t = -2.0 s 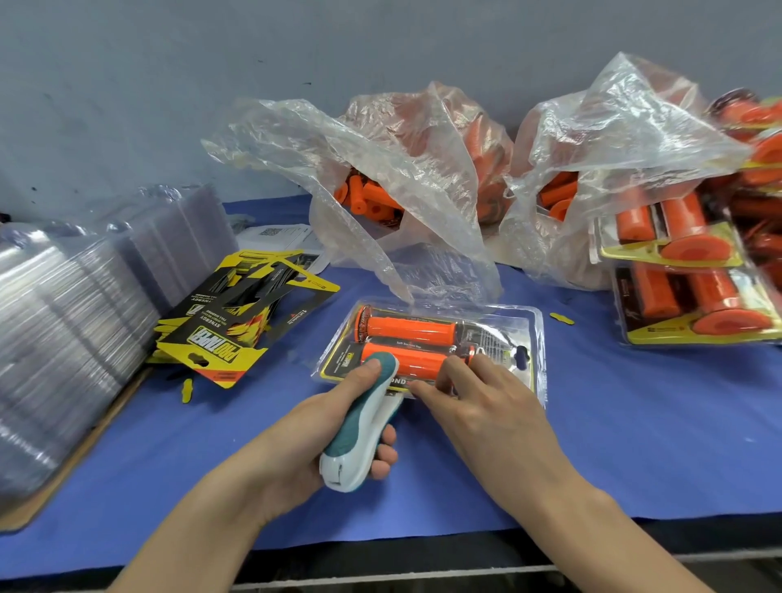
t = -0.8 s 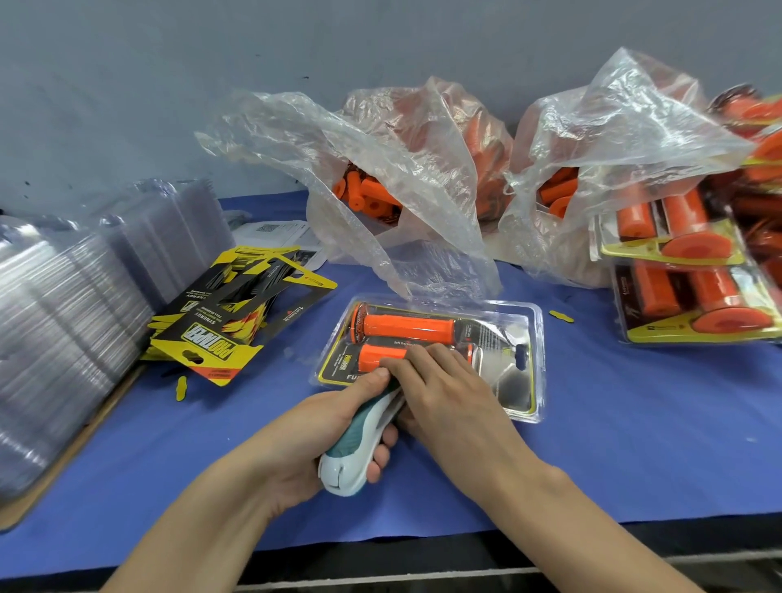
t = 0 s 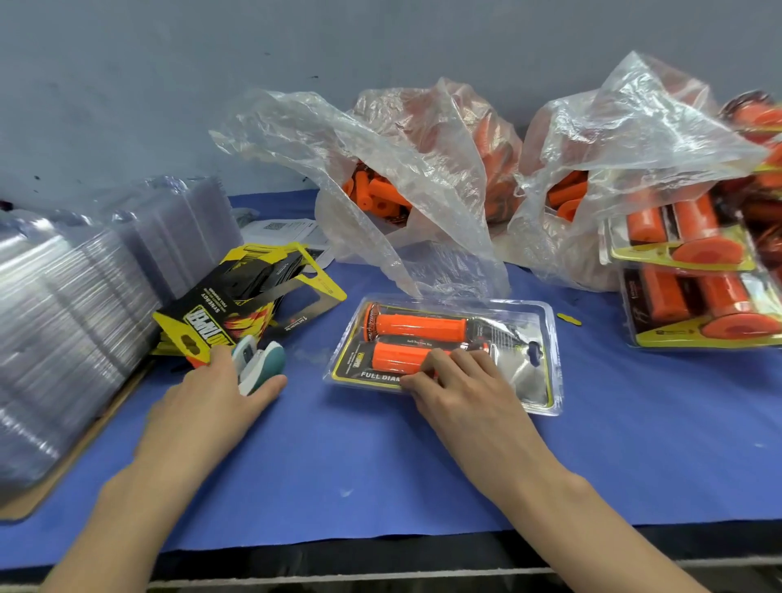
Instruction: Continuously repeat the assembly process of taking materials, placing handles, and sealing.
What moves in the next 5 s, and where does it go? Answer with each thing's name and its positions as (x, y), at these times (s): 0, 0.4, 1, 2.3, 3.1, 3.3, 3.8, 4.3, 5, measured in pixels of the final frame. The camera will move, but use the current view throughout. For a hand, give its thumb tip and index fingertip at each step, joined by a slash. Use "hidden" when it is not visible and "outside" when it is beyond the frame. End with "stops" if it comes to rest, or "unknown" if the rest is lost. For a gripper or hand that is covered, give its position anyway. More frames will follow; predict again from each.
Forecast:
teal and white stapler: (254, 370) (230, 385) stops
blister pack of two orange grips: (445, 352) (441, 358) (436, 378) (402, 397) (442, 413) (441, 416) (436, 358) (451, 345) (455, 347)
left hand: (283, 377)/(233, 372) (338, 359)/(339, 350) (334, 376)/(337, 393) (309, 417)/(298, 435) (397, 433)/(392, 469) (382, 384)/(379, 401) (390, 375)/(408, 385) (353, 363)/(358, 377) (381, 379)/(382, 378)
right hand: (429, 398)/(415, 392) (421, 397)/(417, 400) (416, 423)/(416, 429) (464, 415)/(444, 414) (476, 363)/(466, 334) (473, 365)/(454, 338) (449, 423)/(441, 405) (491, 393)/(471, 379) (450, 382)/(440, 375)

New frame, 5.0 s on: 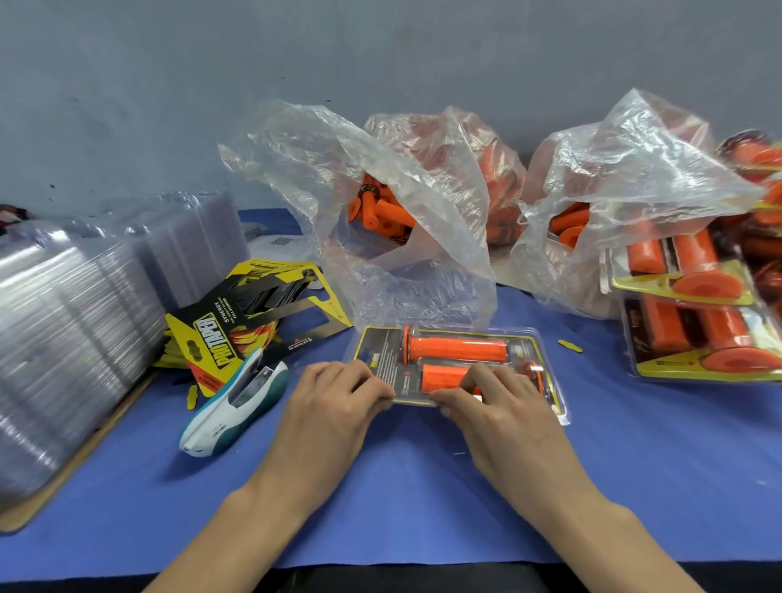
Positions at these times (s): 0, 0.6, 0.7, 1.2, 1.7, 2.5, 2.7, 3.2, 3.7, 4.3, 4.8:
teal and white stapler: (232, 406) (260, 376) (256, 382) (286, 459) (373, 435) (374, 436) (377, 438) (375, 444) (307, 434) (252, 379) (227, 404)
blister pack of two orange grips: (457, 370) (461, 373) (459, 372) (462, 374) (460, 376) (456, 378) (462, 381) (468, 385) (480, 381) (483, 384) (424, 340)
left hand: (383, 400)/(383, 399) (276, 382)/(239, 369) (283, 384)/(243, 367) (331, 402)/(326, 461) (392, 373)/(408, 417) (394, 372)/(406, 413) (400, 372)/(414, 420) (404, 378)/(414, 429) (350, 380)/(339, 428) (282, 369)/(239, 341) (339, 321)/(360, 302)
right hand: (452, 406)/(442, 398) (447, 420)/(422, 402) (442, 418)/(420, 400) (461, 413)/(423, 392) (455, 411)/(419, 393) (441, 420)/(418, 406) (417, 416)/(401, 363) (415, 410)/(393, 388) (429, 416)/(410, 364) (425, 383)/(422, 394) (424, 339)/(422, 334)

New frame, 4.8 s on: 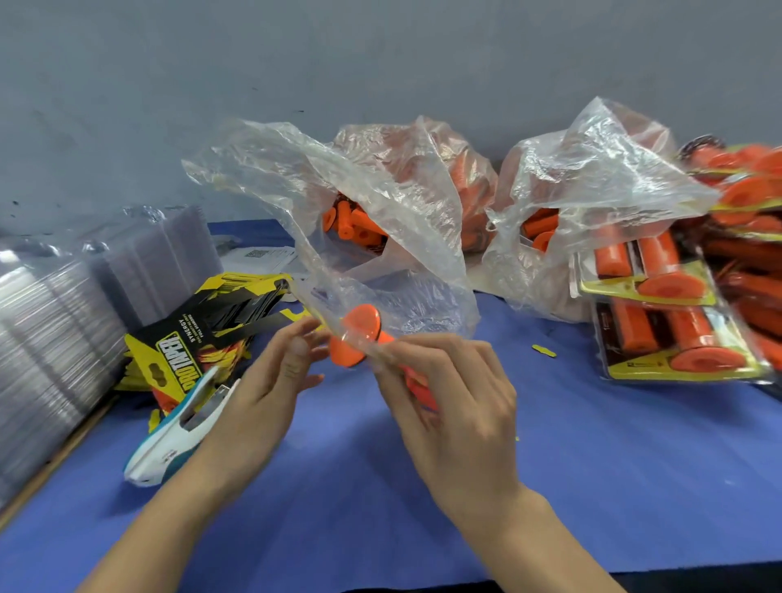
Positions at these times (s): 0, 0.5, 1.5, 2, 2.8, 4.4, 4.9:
blister pack of two orange grips: (385, 355) (397, 417) (411, 419) (431, 413) (376, 306) (567, 254) (730, 181)
left hand: (300, 336)/(326, 316) (328, 314)/(344, 326) (358, 348)/(373, 355) (377, 381)/(390, 408) (320, 359)/(333, 358) (475, 304)/(504, 311) unknown
right hand: (385, 353)/(383, 347) (437, 299)/(418, 317) (460, 317)/(437, 333) (486, 317)/(471, 332) (440, 327)/(414, 352) (667, 278)/(650, 346) outside/(763, 263)

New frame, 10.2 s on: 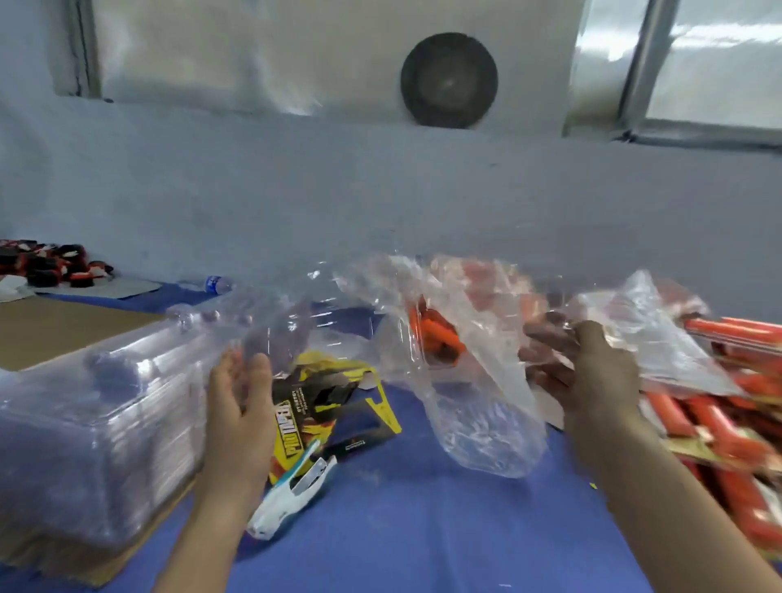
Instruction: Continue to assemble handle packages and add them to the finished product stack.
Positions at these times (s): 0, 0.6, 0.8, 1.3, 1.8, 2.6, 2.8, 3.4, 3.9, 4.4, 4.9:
clear plastic clamshell: (409, 330) (522, 495) (505, 489) (521, 441) (540, 319) (514, 556) (499, 545) stops
yellow and black insert card: (324, 413) (324, 413) (324, 413) (324, 413) (324, 413) (330, 413) (335, 420) (328, 397) (337, 390) (333, 395) (319, 400)
left hand: (260, 357)/(244, 342) (380, 457)/(361, 422) (373, 450)/(354, 410) (379, 406)/(365, 387) (293, 369)/(305, 361) (286, 416)/(259, 420) (279, 416)/(269, 420) (300, 373)/(297, 389) (324, 367)/(313, 387) (348, 384)/(329, 402) (304, 401)/(309, 418)
right hand: (573, 323)/(544, 316) (679, 552)/(645, 530) (665, 528)/(633, 511) (666, 451)/(645, 437) (591, 212)/(568, 244) (433, 462)/(426, 461) (461, 439)/(443, 436) (499, 486)/(490, 464) (454, 440)/(446, 414) (336, 353)/(336, 361) (345, 397)/(335, 395)

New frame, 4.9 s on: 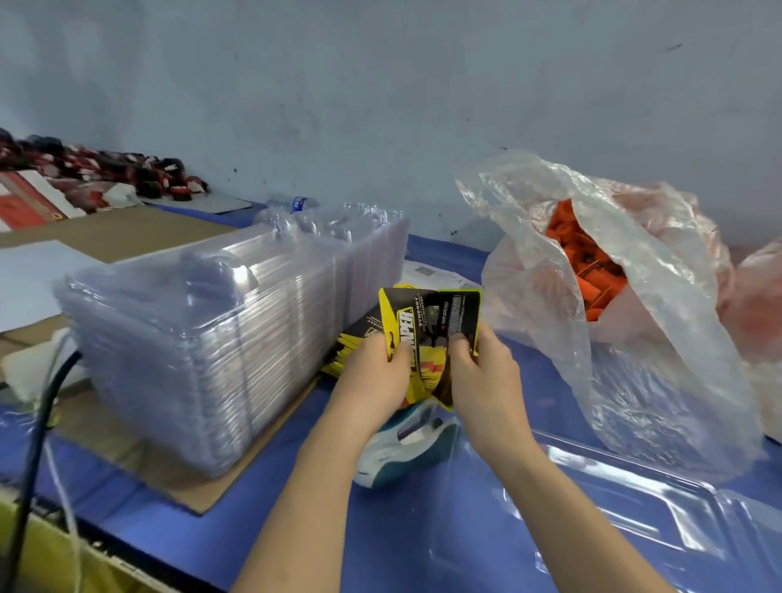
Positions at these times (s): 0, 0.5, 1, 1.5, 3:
yellow and black insert card: (422, 336) (409, 297) (421, 283) (431, 295) (390, 259)
yellow and black insert card: (446, 333) (517, 252) (713, 221) outside (472, 364)
left hand: (407, 336)/(410, 356) (385, 334)/(410, 334) (381, 334)/(396, 345) (389, 336)/(406, 341) (361, 291)/(377, 288)
right hand: (460, 337)/(447, 332) (560, 244)/(550, 279) outside/(757, 264) outside (480, 237)/(500, 219)

